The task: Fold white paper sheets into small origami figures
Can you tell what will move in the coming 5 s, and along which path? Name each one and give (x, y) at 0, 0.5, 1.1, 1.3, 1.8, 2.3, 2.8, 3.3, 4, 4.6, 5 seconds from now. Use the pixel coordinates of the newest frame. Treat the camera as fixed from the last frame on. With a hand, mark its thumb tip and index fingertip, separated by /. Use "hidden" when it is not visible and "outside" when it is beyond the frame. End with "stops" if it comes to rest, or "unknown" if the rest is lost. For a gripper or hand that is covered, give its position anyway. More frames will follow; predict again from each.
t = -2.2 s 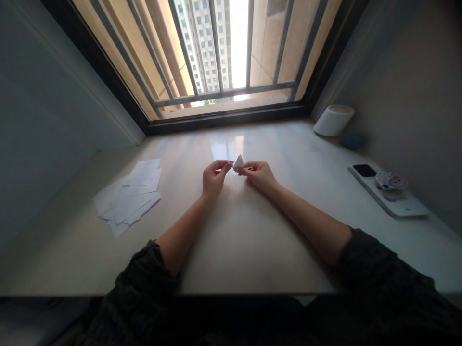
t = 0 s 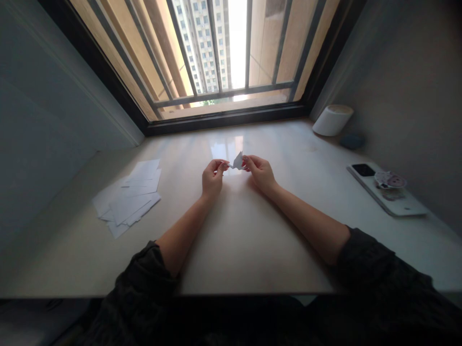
left hand: (226, 162)/(228, 165) (225, 161)/(223, 160) (236, 167)/(236, 167) (233, 165)/(237, 166) (233, 166)/(235, 169) (233, 168)/(234, 175) (233, 165)/(232, 175) (231, 162)/(230, 174) (229, 162)/(230, 174) (226, 161)/(227, 172) (225, 161)/(226, 172)
right hand: (243, 158)/(239, 165) (239, 163)/(239, 165) (237, 167)/(236, 169) (239, 165)/(237, 167) (238, 164)/(238, 165) (235, 166)/(244, 173) (238, 162)/(239, 172) (242, 158)/(242, 169) (243, 157)/(242, 168) (245, 153)/(246, 170) (246, 152)/(245, 168)

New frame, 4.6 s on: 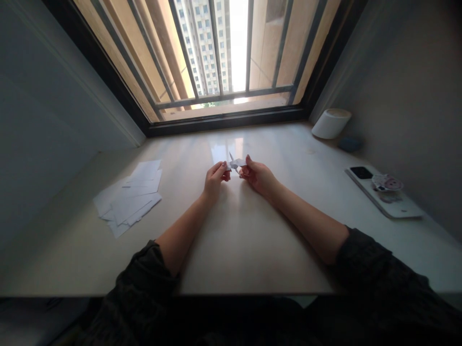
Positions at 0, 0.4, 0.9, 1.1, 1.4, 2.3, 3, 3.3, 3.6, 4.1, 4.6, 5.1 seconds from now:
white origami crane: (235, 164) (233, 165) (236, 169) (236, 171) (239, 168) (243, 172) (243, 174) (244, 174) (237, 173) (227, 171) (230, 170) (222, 169)
left hand: (227, 162)/(228, 173) (226, 162)/(226, 173) (230, 163)/(231, 176) (232, 164)/(234, 176) (230, 163)/(228, 175) (232, 164)/(235, 168) (232, 167)/(235, 172) (234, 165)/(235, 170) (229, 164)/(231, 170) (220, 171)/(219, 169) (221, 165)/(222, 170) (214, 162)/(216, 168)
right hand: (246, 154)/(247, 171) (247, 154)/(246, 169) (240, 160)/(238, 175) (238, 162)/(237, 175) (241, 160)/(238, 171) (241, 161)/(237, 172) (242, 162)/(240, 174) (241, 161)/(239, 171) (238, 161)/(236, 170) (226, 160)/(226, 168) (235, 153)/(236, 171) (228, 168)/(231, 173)

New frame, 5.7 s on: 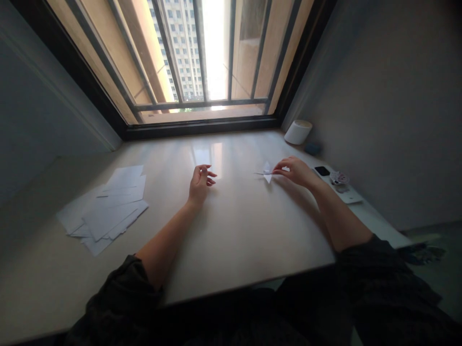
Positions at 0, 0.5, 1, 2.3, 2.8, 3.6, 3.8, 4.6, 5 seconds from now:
white origami crane: (267, 173) (277, 174) stops
white square paper sheet: hidden hidden hidden hidden (132, 190) (201, 168) (201, 165) (198, 166) (196, 168)
left hand: (206, 166)/(210, 169) (207, 168)/(211, 169) (205, 168)/(212, 171) (147, 193)/(130, 184) (155, 190)/(132, 182) (194, 167)/(203, 166) (190, 167)/(203, 165) (201, 174)/(193, 163) (197, 171)/(188, 168)
right hand: (272, 171)/(275, 174) (283, 172)/(283, 172) (233, 151)/(226, 160) (214, 175)/(211, 178) (214, 175)/(212, 178) (214, 183)/(206, 167) (208, 187)/(203, 173) (214, 165)/(210, 171) (209, 175)/(211, 178)

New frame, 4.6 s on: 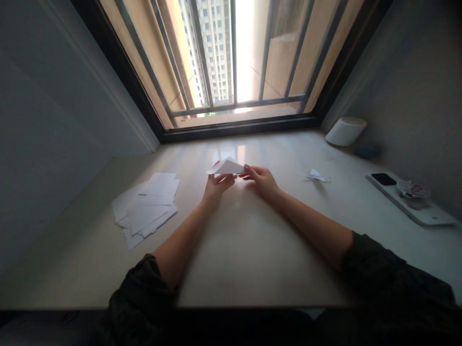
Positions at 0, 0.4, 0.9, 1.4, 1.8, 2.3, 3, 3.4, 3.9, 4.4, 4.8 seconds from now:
white square paper sheet: (228, 167) (226, 169) (233, 170) (234, 175) (234, 174) (235, 176) (234, 176) (233, 179) (231, 178) (231, 164) (231, 166)
left hand: (232, 175)/(223, 164) (228, 172)/(218, 168) (228, 175)/(225, 168) (230, 173)/(229, 167) (231, 175)/(228, 165) (231, 175)/(229, 167) (230, 176)/(228, 167) (231, 175)/(228, 169) (227, 173)/(224, 168) (223, 161)/(219, 158) (223, 162)/(219, 160)
right hand: (246, 166)/(240, 173) (240, 177)/(241, 179) (246, 169)/(246, 166) (245, 172)/(242, 169) (243, 174)/(240, 167) (243, 175)/(240, 168) (243, 177)/(238, 169) (242, 178)/(237, 171) (242, 176)/(249, 158) (226, 164)/(229, 171) (228, 169)/(232, 176)

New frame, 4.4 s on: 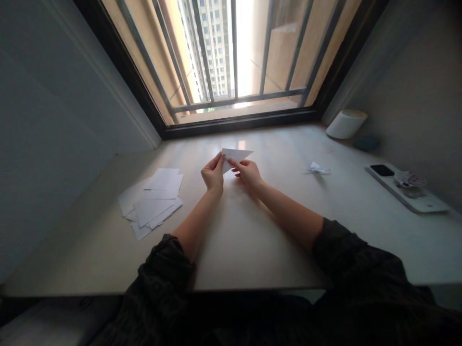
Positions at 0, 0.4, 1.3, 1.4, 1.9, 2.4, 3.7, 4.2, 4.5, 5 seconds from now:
left hand: (225, 156)/(220, 152) (224, 156)/(221, 154) (224, 156)/(219, 153) (225, 156)/(220, 153) (231, 159)/(233, 165) (234, 159)/(235, 165) (228, 158)/(229, 166) (232, 160)/(233, 166) (227, 157)/(231, 166) (232, 159)/(231, 166)
right hand: (228, 158)/(230, 165) (229, 162)/(233, 170) (230, 166)/(235, 173) (231, 165)/(234, 172) (233, 161)/(236, 169) (241, 154)/(242, 161) (254, 146)/(248, 154) (235, 159)/(236, 167) (238, 157)/(242, 170) (234, 164)/(239, 173)

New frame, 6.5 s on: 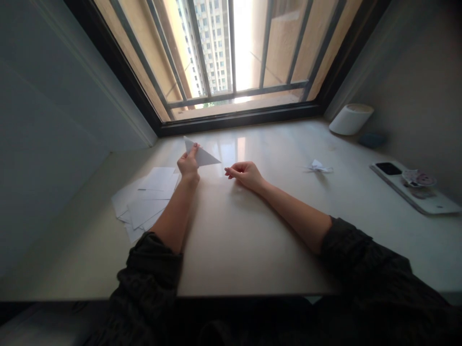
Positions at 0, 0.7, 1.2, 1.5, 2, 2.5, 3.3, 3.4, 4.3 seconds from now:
white square paper sheet: (201, 155) (217, 162) (218, 163) (218, 164) (219, 162) (219, 157) (228, 162) (228, 162) (216, 166)
left hand: (197, 142)/(197, 146) (214, 159)/(216, 157) (214, 159)/(219, 157) (211, 160)/(218, 155) (211, 158)/(220, 158) (213, 156)/(215, 152) (217, 160)/(220, 154) (214, 159)/(219, 155) (197, 160)/(207, 152)
right hand: (225, 168)/(226, 176) (223, 175)/(223, 165) (222, 176)/(223, 168) (222, 175)/(224, 167) (223, 174)/(222, 168) (228, 166)/(227, 167) (237, 164)/(239, 145) unknown

